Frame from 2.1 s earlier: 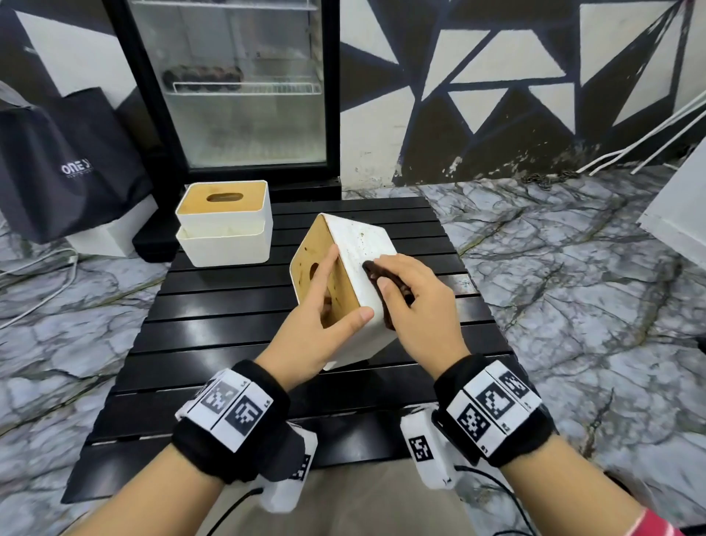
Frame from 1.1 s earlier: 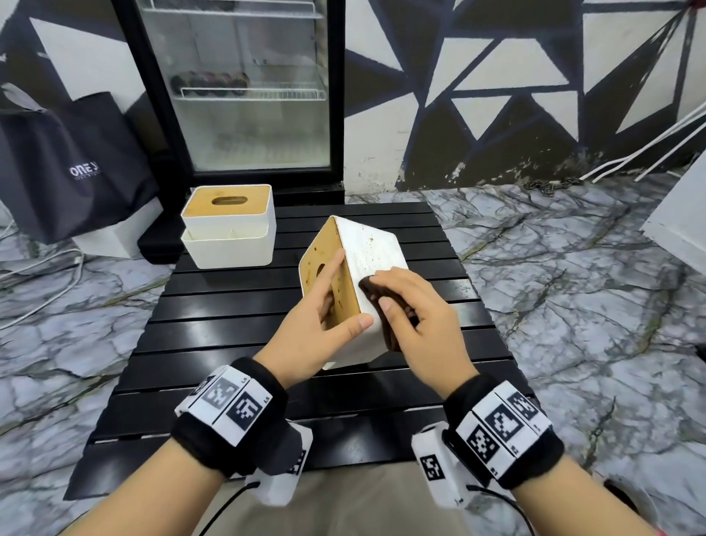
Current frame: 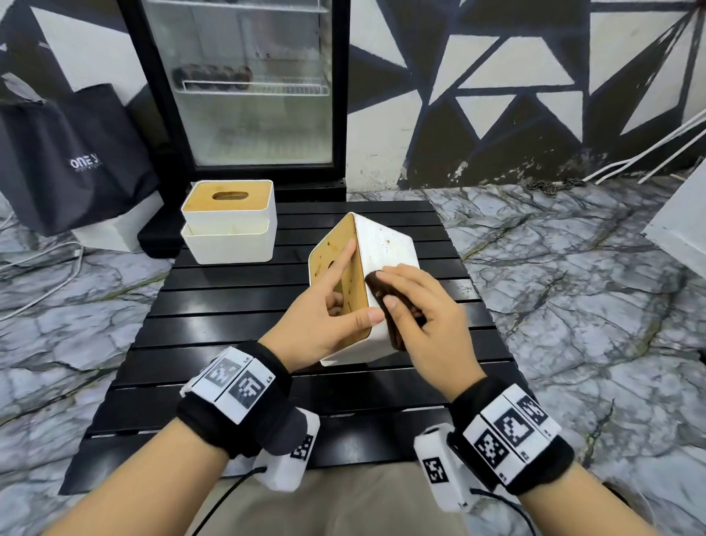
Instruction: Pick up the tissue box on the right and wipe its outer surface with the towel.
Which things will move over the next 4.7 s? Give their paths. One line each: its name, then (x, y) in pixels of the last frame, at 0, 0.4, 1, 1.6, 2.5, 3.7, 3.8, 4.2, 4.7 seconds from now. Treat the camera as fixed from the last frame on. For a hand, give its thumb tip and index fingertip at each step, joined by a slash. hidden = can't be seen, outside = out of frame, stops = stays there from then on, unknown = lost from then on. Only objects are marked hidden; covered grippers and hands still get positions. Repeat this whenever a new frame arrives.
dark brown folded towel: (388, 302) (382, 291) (384, 294) (389, 265) (385, 241) (377, 286) (376, 267) (385, 239) (404, 279)
left hand: (384, 315)/(357, 235) (382, 320)/(357, 237) (373, 325)/(350, 241) (386, 329)/(365, 241) (388, 321)/(368, 239) (384, 317)/(362, 236) (389, 321)/(363, 238) stops
right hand: (392, 297)/(380, 275) (384, 288)/(373, 265) (388, 289)/(376, 267) (397, 264)/(387, 237) (390, 239)/(379, 213) (382, 288)/(368, 258) (382, 266)/(368, 238) (390, 233)/(378, 210) (409, 282)/(399, 255)

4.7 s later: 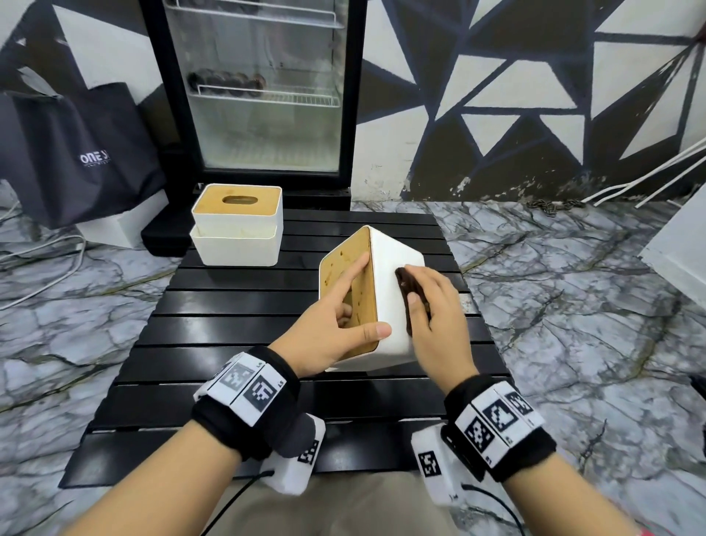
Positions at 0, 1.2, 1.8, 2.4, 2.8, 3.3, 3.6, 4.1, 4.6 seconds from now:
white tissue box with wooden lid: (373, 297) (383, 301) (387, 305) (384, 328) (382, 325) (376, 324) (366, 311) stops
dark brown folded towel: (408, 292) (399, 278) (416, 256) (440, 285) (442, 298) (429, 319) (424, 316) (404, 322) (402, 310)
left hand: (396, 330)/(373, 249) (404, 342)/(386, 256) (395, 350)/(385, 263) (392, 319)/(357, 233) (382, 347)/(386, 274) (381, 314)/(352, 255) (382, 327)/(352, 253) (384, 319)/(348, 250) (382, 319)/(362, 252)
right hand: (414, 295)/(404, 268) (407, 278)/(395, 250) (420, 253)/(405, 234) (439, 271)/(426, 246) (440, 281)/(429, 254) (430, 308)/(418, 281) (422, 306)/(414, 288) (406, 315)/(393, 293) (403, 306)/(388, 285)

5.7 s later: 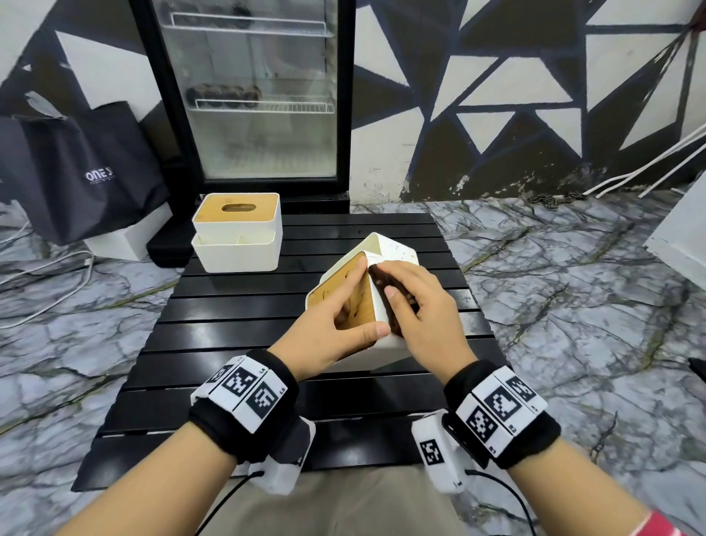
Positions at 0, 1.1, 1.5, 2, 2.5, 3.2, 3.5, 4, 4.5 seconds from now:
dark brown folded towel: (388, 292) (393, 306) (401, 270) (404, 265) (399, 261) (380, 306) (387, 295) (383, 294) (383, 302)
left hand: (394, 325)/(366, 253) (379, 338)/(364, 259) (375, 341)/(367, 261) (381, 337)/(371, 259) (379, 334)/(365, 255) (377, 317)/(357, 247) (378, 316)/(356, 247) (386, 317)/(366, 249) (385, 329)/(367, 253)
right hand: (392, 286)/(378, 264) (399, 306)/(386, 282) (404, 267)/(394, 245) (409, 266)/(398, 241) (405, 263)/(394, 239) (388, 307)/(373, 281) (391, 295)/(377, 270) stops

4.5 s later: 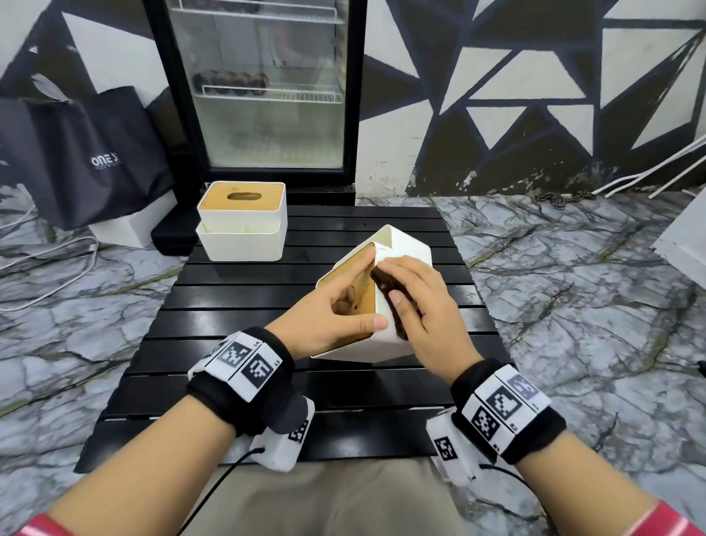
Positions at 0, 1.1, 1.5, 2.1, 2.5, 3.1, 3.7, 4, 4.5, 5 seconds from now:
white tissue box with wooden lid: (374, 296) (379, 302) (378, 304) (349, 305) (381, 315) (383, 318) stops
dark brown folded towel: (389, 294) (402, 262) (415, 254) (394, 263) (463, 293) (422, 273) (426, 282) (434, 288) (409, 282) (393, 277)
left hand: (390, 321)/(374, 245) (370, 327)/(375, 249) (330, 316)/(363, 248) (396, 321)/(365, 235) (357, 345)/(340, 266) (365, 329)/(353, 271) (366, 332)/(356, 276) (366, 332)/(355, 277) (370, 334)/(359, 277) (373, 333)/(358, 276)
right hand: (396, 290)/(381, 263) (408, 258)/(395, 231) (417, 245)/(403, 223) (400, 250)/(387, 225) (459, 267)/(444, 248) (423, 259)/(410, 245) (427, 275)/(415, 260) (432, 278)/(418, 263) (411, 277)/(400, 262) (399, 280)/(387, 264)

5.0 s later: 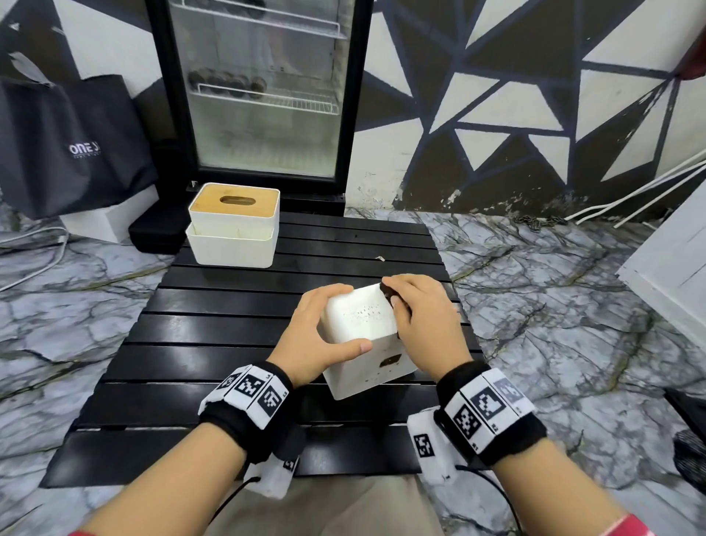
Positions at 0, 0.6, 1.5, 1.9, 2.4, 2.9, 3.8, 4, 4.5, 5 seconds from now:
dark brown folded towel: (389, 294) (431, 299) (402, 297) (398, 300) (385, 322) (394, 331) (390, 333) (389, 322) (391, 312) (390, 277)
left hand: (370, 350)/(357, 291) (368, 350)/(357, 292) (384, 335)/(371, 304) (376, 335)/(361, 295) (378, 336)/(362, 298) (387, 342)/(361, 301) (386, 334)/(364, 301) (390, 331)/(363, 300) (385, 328)/(362, 301) (389, 333)/(363, 302)
right hand: (396, 297)/(383, 281) (430, 281)/(416, 268) (400, 294)/(382, 280) (397, 302)/(378, 285) (388, 323)/(370, 307) (395, 325)/(381, 305) (398, 330)/(383, 304) (397, 324)/(384, 298) (395, 304)/(375, 285) (394, 270)/(378, 255)

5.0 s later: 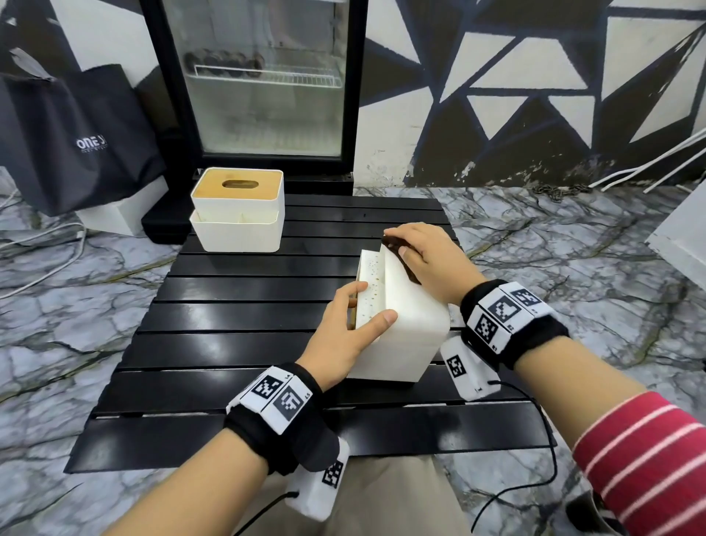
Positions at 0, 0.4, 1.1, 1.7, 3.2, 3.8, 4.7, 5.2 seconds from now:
white tissue box with wooden lid: (399, 313) (396, 311) (398, 309) (402, 307) (347, 294) stops
dark brown folded towel: (399, 254) (401, 302) (401, 264) (467, 278) (347, 271) (365, 270) (383, 273) (378, 291)
left hand: (399, 313)/(371, 282) (398, 315)/(373, 284) (395, 311)/(369, 281) (445, 304)/(404, 252) (341, 262)/(330, 243) (350, 263)/(337, 246) (349, 265)/(340, 247) (355, 266)/(345, 246)
right hand: (403, 246)/(386, 232) (406, 300)/(387, 278) (404, 254)/(384, 240) (467, 251)/(449, 232) (352, 276)/(355, 238) (369, 274)/(371, 243) (387, 277)/(389, 249) (382, 293)/(379, 261)

